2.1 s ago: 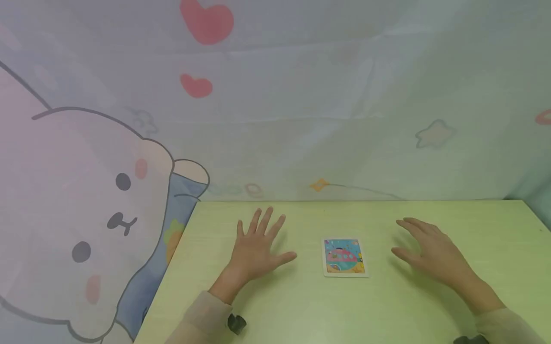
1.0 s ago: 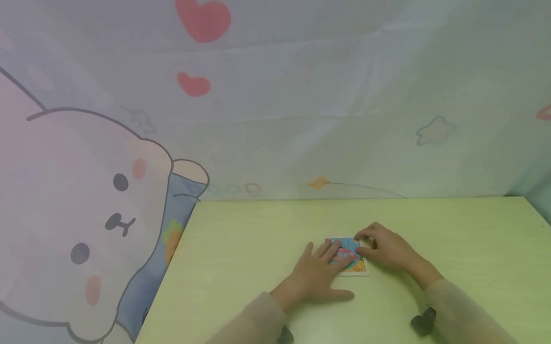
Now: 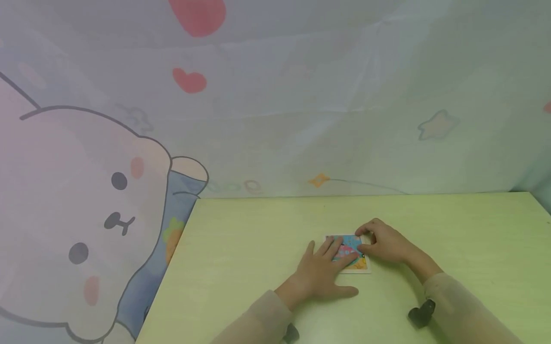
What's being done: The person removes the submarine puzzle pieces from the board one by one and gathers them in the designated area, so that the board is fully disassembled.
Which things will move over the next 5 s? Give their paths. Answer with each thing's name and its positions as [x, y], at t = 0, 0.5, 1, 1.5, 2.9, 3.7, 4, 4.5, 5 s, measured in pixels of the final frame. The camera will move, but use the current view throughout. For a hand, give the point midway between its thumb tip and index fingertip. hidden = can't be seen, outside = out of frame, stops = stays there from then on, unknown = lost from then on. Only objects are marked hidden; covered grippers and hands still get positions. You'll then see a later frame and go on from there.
blue corner puzzle piece with orange spot: [356, 241] [356, 241] [356, 240] [356, 240] [355, 239] [384, 237] [412, 239] [447, 243] [452, 243]
right hand: [351, 238] [351, 238] [349, 237] [349, 236] [349, 236] [378, 229] [405, 231] [436, 233] [441, 233]

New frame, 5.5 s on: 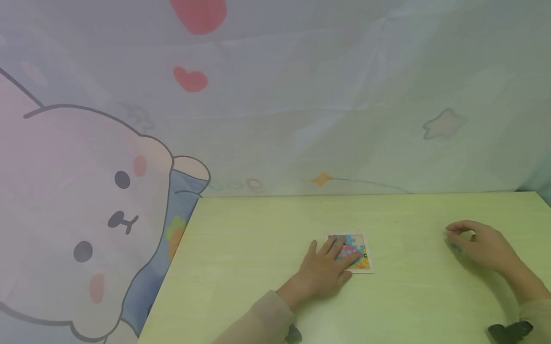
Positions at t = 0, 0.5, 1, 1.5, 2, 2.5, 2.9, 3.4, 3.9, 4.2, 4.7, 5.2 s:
blue edge puzzle piece with dark mark: [349, 240] [349, 240] [349, 240] [349, 240] [345, 240] [345, 238] [346, 238] [347, 237] [367, 234] [396, 234] [430, 236] [439, 239]
right hand: [433, 228] [390, 230] [356, 234] [346, 236] [345, 238] [345, 237] [344, 233] [346, 234] [367, 229] [393, 230] [427, 231] [434, 234]

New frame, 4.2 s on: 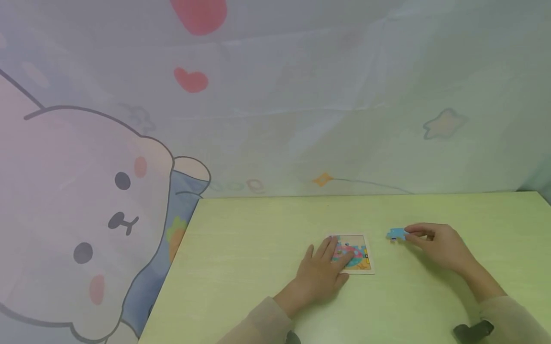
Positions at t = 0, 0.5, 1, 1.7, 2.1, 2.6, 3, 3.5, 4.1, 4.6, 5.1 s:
blue edge puzzle piece with dark mark: [397, 234] [431, 236] [440, 239] stops
right hand: [394, 230] [427, 231] [435, 234] [437, 229] [408, 229] [362, 230] [338, 236] [334, 240] [334, 240] [332, 236] [331, 236]

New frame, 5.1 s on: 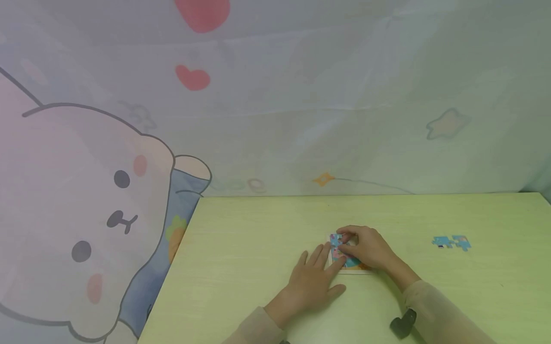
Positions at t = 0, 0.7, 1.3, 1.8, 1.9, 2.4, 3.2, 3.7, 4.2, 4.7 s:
blue corner puzzle piece with purple spot: [337, 239] [337, 238] [368, 243] [409, 246] [414, 247] [425, 247] stops
right hand: [332, 236] [334, 233] [362, 234] [400, 237] [404, 237] [414, 237] [398, 236] [369, 243] [356, 247] [356, 250]

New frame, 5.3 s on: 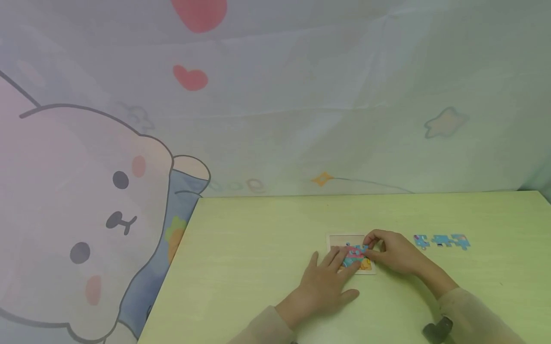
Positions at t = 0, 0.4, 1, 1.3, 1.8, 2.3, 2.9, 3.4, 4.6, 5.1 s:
blue and pink edge puzzle piece: [362, 251] [361, 251] [361, 252] [364, 247] [395, 244] [441, 247] [471, 257] [470, 259] [467, 255] [467, 255]
right hand: [357, 245] [358, 245] [358, 245] [361, 240] [390, 236] [433, 237] [460, 244] [457, 246] [379, 239] [351, 241]

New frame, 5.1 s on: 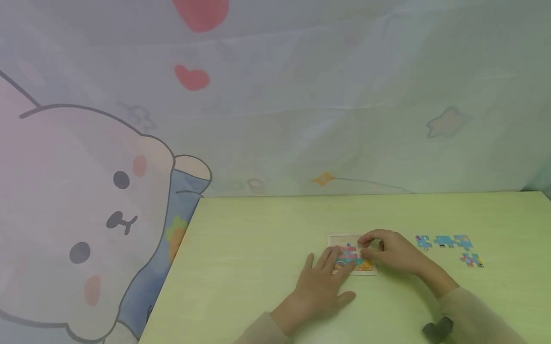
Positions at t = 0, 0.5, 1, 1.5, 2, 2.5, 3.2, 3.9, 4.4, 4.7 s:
mostly pink puzzle piece: [350, 252] [348, 251] [348, 251] [348, 250] [348, 250] [349, 248] [348, 249] [376, 252] [418, 254] [439, 257]
right hand: [353, 244] [344, 245] [344, 245] [344, 246] [342, 245] [343, 245] [342, 243] [368, 243] [409, 243] [427, 245]

